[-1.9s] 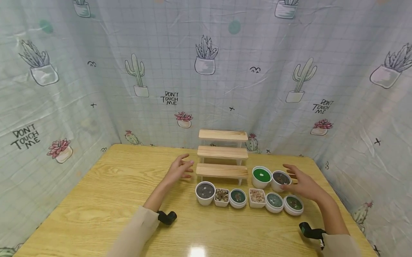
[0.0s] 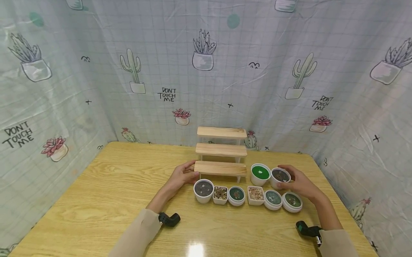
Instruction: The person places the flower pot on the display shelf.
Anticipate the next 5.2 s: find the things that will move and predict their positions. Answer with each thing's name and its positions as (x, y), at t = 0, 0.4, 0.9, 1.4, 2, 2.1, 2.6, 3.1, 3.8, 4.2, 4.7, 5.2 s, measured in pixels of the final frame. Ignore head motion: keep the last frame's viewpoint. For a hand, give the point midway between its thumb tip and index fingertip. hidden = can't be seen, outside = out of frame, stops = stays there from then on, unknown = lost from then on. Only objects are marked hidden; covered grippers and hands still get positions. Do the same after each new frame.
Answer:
white pot with dark brown soil: (280, 178) (282, 176) (283, 172) (282, 170) (281, 166) (280, 165) (270, 159) (261, 152) (252, 147) (247, 144) (240, 139) (235, 134)
right hand: (277, 175) (278, 173) (279, 170) (278, 167) (277, 163) (276, 162) (267, 157) (257, 150) (250, 145) (244, 142) (237, 138) (231, 133)

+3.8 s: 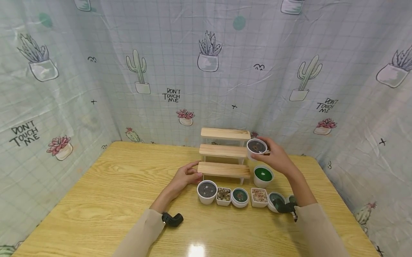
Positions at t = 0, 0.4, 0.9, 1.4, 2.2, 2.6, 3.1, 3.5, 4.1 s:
white pot with dark brown soil: (256, 148) (252, 146) (244, 140) (239, 135) (226, 125) (220, 123) (218, 123) stops
right hand: (254, 146) (249, 143) (241, 139) (235, 134) (224, 123) (218, 121) (216, 121) stops

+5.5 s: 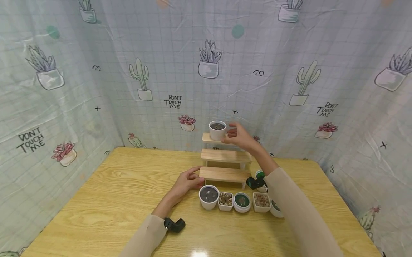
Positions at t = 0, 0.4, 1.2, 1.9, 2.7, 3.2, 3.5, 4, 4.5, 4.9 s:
right hand: (224, 132) (230, 133) (254, 148) (266, 163) (264, 171) (263, 175) (262, 176) (262, 177) stops

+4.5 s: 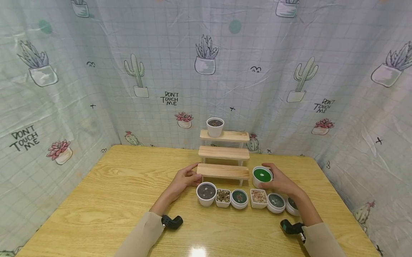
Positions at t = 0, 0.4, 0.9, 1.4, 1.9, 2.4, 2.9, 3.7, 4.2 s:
white pot with bright green filling: (262, 177) (262, 177) (262, 174) (263, 171) (263, 168) (263, 167) (262, 166) (259, 157) (255, 151)
right hand: (259, 174) (259, 176) (260, 173) (261, 169) (260, 166) (261, 164) (259, 164) (256, 155) (252, 149)

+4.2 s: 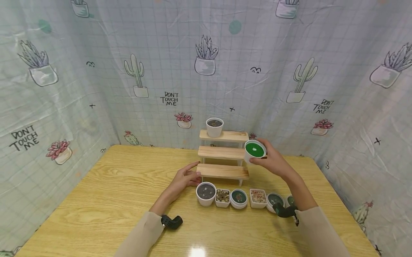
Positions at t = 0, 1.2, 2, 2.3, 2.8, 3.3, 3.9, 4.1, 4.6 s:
white pot with bright green filling: (255, 151) (246, 141) (244, 133) (242, 130) (241, 128) (240, 127) stops
right hand: (252, 149) (245, 138) (241, 131) (240, 128) (239, 125) (237, 125) (236, 125) stops

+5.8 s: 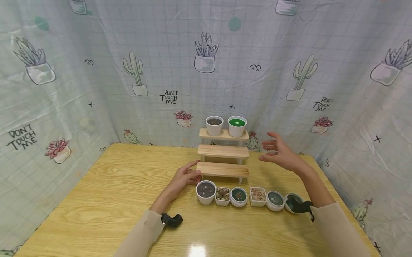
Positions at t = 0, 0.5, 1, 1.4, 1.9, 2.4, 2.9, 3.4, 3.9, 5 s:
right hand: (263, 143) (279, 164) (289, 181) (293, 189) (296, 195) (294, 198) (292, 200) (292, 202) (293, 201) (294, 197)

